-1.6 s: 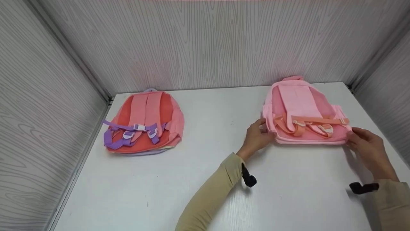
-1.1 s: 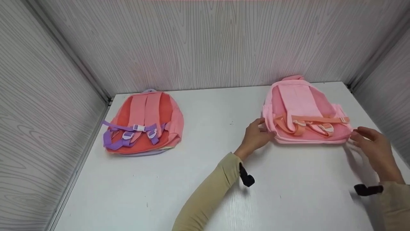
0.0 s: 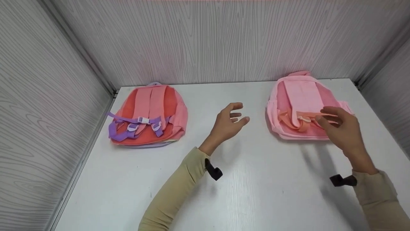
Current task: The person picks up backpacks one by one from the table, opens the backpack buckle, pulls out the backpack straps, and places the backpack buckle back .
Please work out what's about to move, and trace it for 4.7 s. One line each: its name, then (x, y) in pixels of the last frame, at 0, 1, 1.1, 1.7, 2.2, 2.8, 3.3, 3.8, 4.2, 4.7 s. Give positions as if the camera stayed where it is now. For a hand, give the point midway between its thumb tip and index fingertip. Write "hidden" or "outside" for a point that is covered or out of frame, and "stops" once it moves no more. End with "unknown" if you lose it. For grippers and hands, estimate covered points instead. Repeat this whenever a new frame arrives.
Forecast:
left hand: (243, 108) (183, 111) (179, 111) (142, 113) (113, 111) (100, 113) (104, 121) (109, 126) (109, 125) (113, 126)
right hand: (315, 111) (248, 115) (245, 115) (219, 116) (204, 114) (189, 114) (179, 120) (178, 121) stops

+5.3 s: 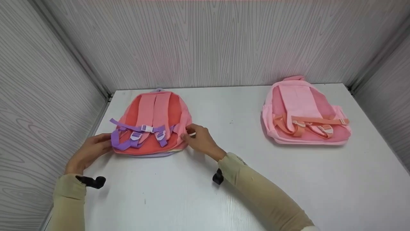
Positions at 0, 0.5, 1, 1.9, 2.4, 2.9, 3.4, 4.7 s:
coral backpack with purple straps: (152, 124) (159, 125) (168, 127) (180, 128) (187, 128) (195, 128) (203, 128) (219, 127)
left hand: (114, 134) (121, 138) (132, 139) (144, 140) (151, 140) (160, 140) (167, 140) (184, 139)
right hand: (180, 130) (186, 131) (196, 133) (209, 137) (216, 137) (225, 137) (233, 137) (250, 137)

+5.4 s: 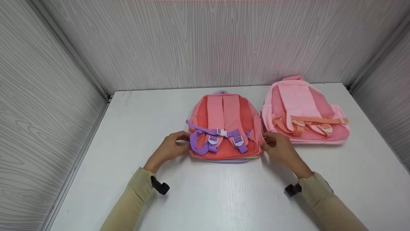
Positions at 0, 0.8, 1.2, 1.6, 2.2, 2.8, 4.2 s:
left hand: (190, 139) (183, 136) (177, 128) (186, 123) (203, 119) (213, 124) (217, 127)
right hand: (257, 137) (257, 133) (254, 125) (244, 123) (227, 124) (219, 128) (220, 127)

